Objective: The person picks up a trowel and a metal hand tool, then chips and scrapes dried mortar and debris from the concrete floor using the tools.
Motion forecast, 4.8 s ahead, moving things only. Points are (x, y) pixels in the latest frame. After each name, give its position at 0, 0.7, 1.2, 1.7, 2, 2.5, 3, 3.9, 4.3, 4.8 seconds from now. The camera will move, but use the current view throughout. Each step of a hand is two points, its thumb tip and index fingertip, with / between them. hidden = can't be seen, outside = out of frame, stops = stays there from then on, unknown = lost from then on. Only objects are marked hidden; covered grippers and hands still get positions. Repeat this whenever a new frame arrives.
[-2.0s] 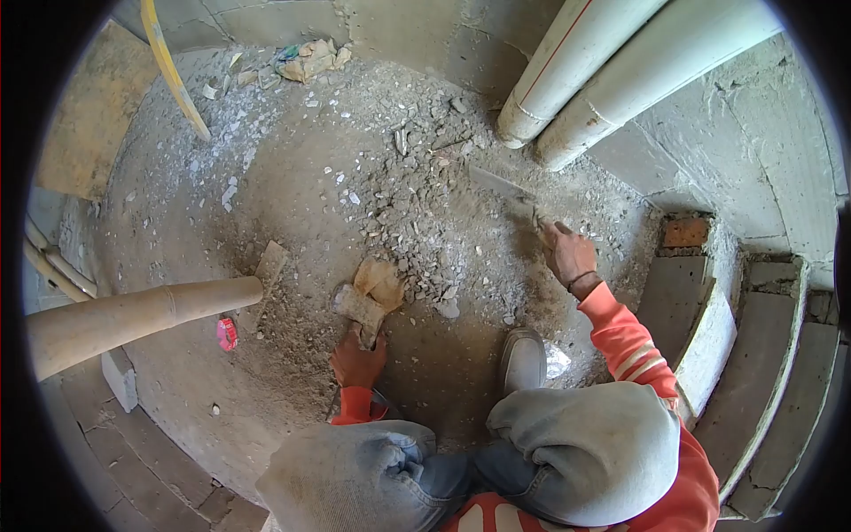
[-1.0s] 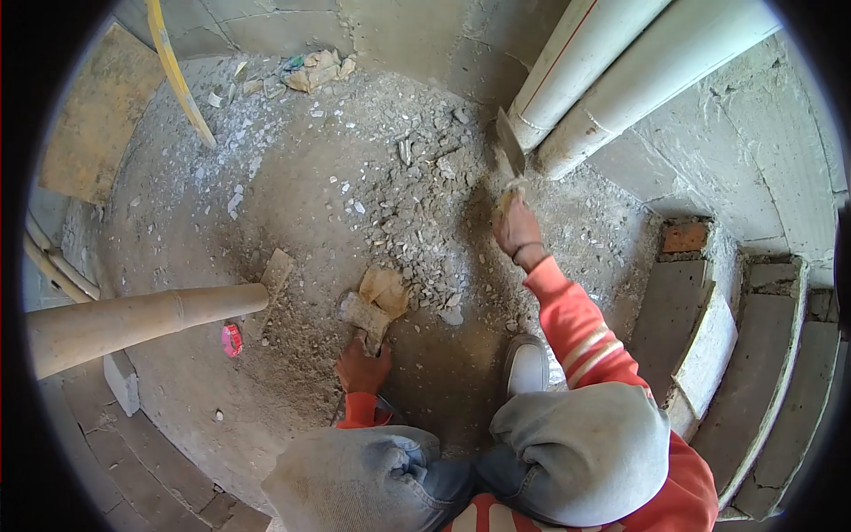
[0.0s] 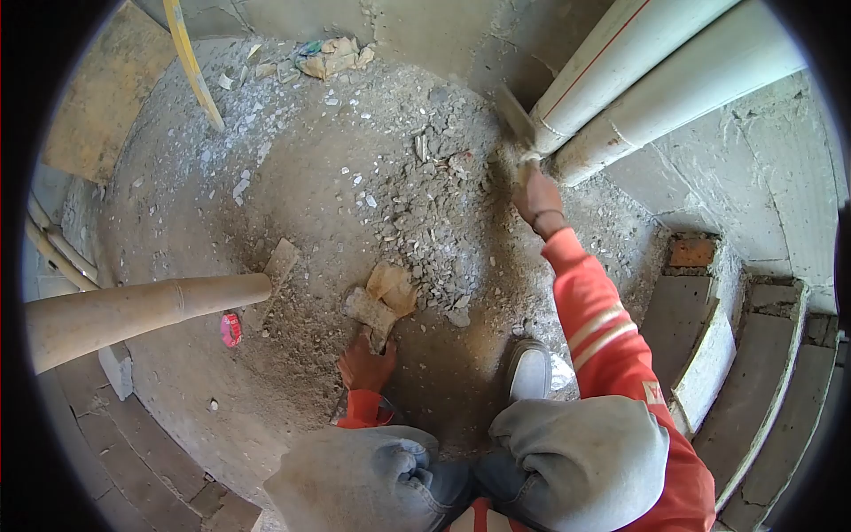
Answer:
steel trowel with wooden handle: (520, 129) (490, 191) (523, 155) (512, 228) (530, 235) (527, 250) (503, 171) (502, 165) (504, 134) (522, 126)
right hand: (521, 186)/(529, 171) (496, 247)/(506, 229) (512, 210)/(523, 190) (530, 289)/(542, 259) (543, 289)/(553, 266) (541, 305)/(554, 277) (520, 216)/(527, 195) (515, 224)/(528, 200) (503, 180)/(517, 163) (508, 183)/(524, 171)

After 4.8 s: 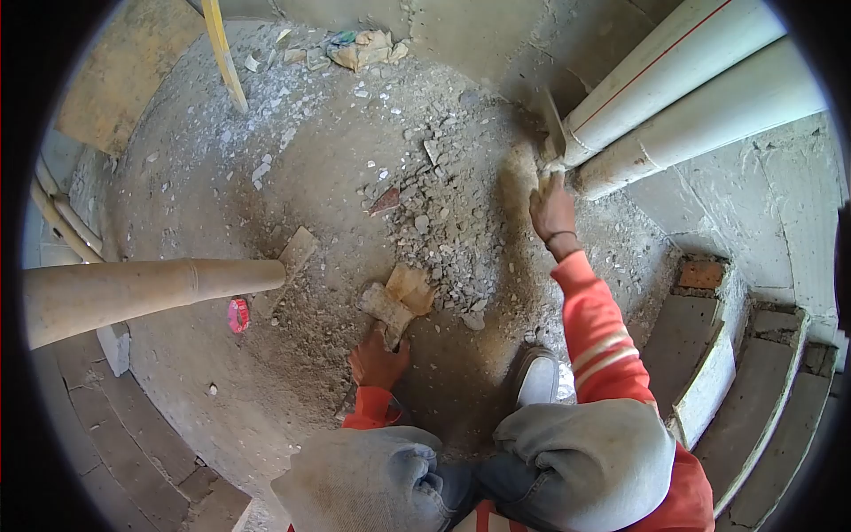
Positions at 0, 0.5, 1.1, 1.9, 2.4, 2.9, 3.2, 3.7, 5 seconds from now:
steel trowel with wooden handle: (552, 137) (532, 144) (528, 144) (529, 129) (530, 143) (536, 202) (506, 244) (643, 334) (639, 290)
right hand: (534, 192)/(550, 182) (521, 193)/(536, 181) (523, 196)/(537, 185) (532, 184)/(535, 168) (529, 196)/(534, 180) (537, 271)/(543, 250) (500, 305)/(505, 282) (612, 363)/(621, 358) (620, 318)/(625, 317)

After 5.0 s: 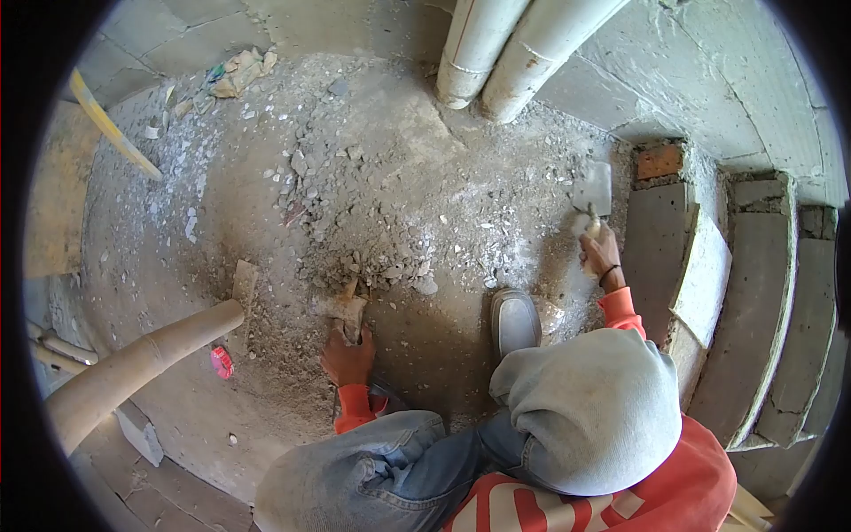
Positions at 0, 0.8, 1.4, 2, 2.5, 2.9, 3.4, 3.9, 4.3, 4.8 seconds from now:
steel trowel with wooden handle: (592, 197) (541, 234) (534, 161) (475, 193) (460, 185) (472, 130) (511, 134) (501, 136) (491, 138) (533, 140)
right hand: (581, 232)/(586, 230) (544, 283)/(550, 273) (530, 206)/(538, 190) (500, 248)/(502, 236) (486, 245)/(490, 217) (512, 188)/(510, 165) (495, 203)/(517, 176) (489, 197)/(511, 170) (494, 196)/(505, 176) (529, 181)/(536, 163)

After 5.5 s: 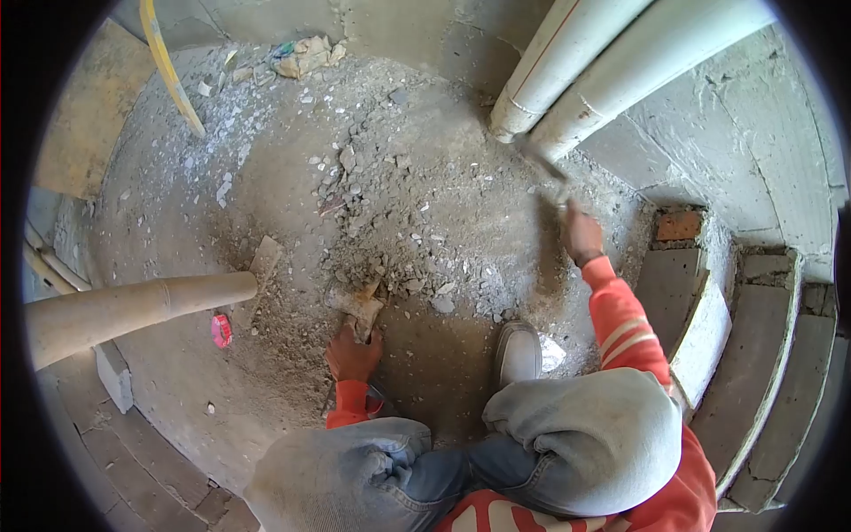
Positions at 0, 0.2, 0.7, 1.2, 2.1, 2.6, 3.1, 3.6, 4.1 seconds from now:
steel trowel with wooden handle: (552, 173) (559, 154) (546, 165) (554, 161) (544, 177) (517, 154) (487, 124) (485, 123) (429, 124)
right hand: (565, 217)/(570, 207) (567, 210)/(572, 198) (567, 207)/(571, 195) (569, 220)/(571, 209) (557, 229)/(558, 216) (512, 225)/(530, 198) (440, 166)/(458, 167) (445, 160)/(459, 158) (443, 181)/(451, 163)

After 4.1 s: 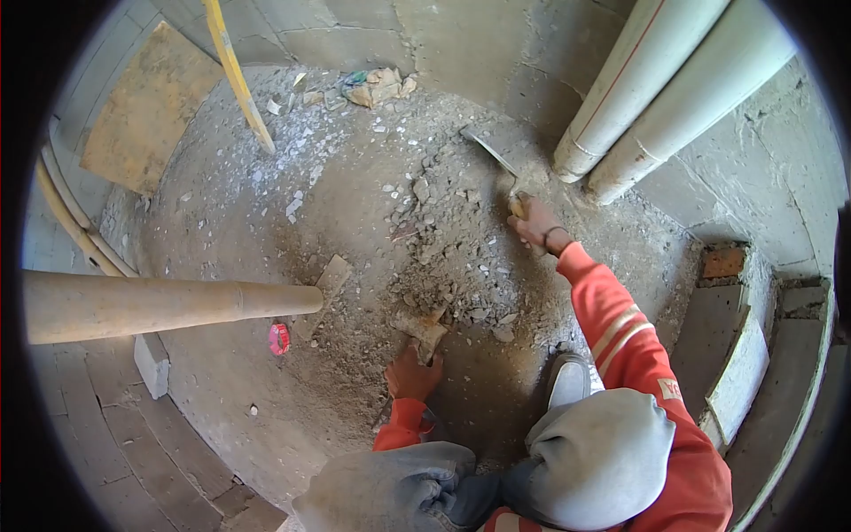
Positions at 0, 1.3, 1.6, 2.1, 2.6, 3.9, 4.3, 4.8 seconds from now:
steel trowel with wooden handle: (499, 162) (492, 199) (522, 235) (662, 232) (653, 232) (707, 269) (681, 321) (674, 315)
right hand: (511, 217)/(518, 200) (518, 245)/(523, 231) (540, 290)/(548, 274) (639, 276)/(642, 278) (626, 259)/(629, 264) (687, 291)/(688, 289) (654, 326)/(655, 327) (648, 311)/(648, 313)

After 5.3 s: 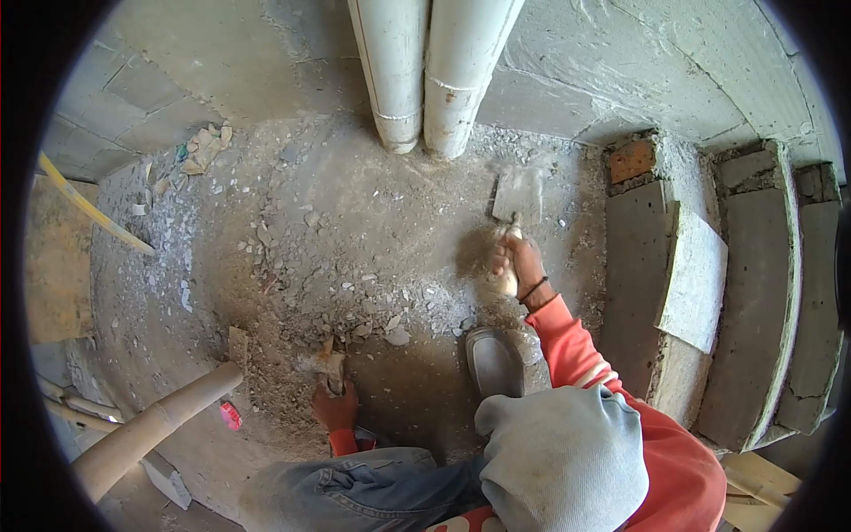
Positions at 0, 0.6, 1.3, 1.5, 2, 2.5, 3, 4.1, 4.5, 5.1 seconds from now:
steel trowel with wooden handle: (516, 206) (537, 183) (505, 150) (517, 126) (507, 146) (516, 137) (499, 144) (500, 185) (497, 197) (458, 214)
right hand: (503, 236)/(506, 240) (511, 201)/(516, 204) (527, 192)/(526, 175) (539, 182)/(540, 166) (539, 190)/(539, 178) (553, 181)/(546, 168) (533, 176)/(535, 178) (514, 216)/(507, 221) (501, 237)/(499, 239) (481, 254)/(480, 258)

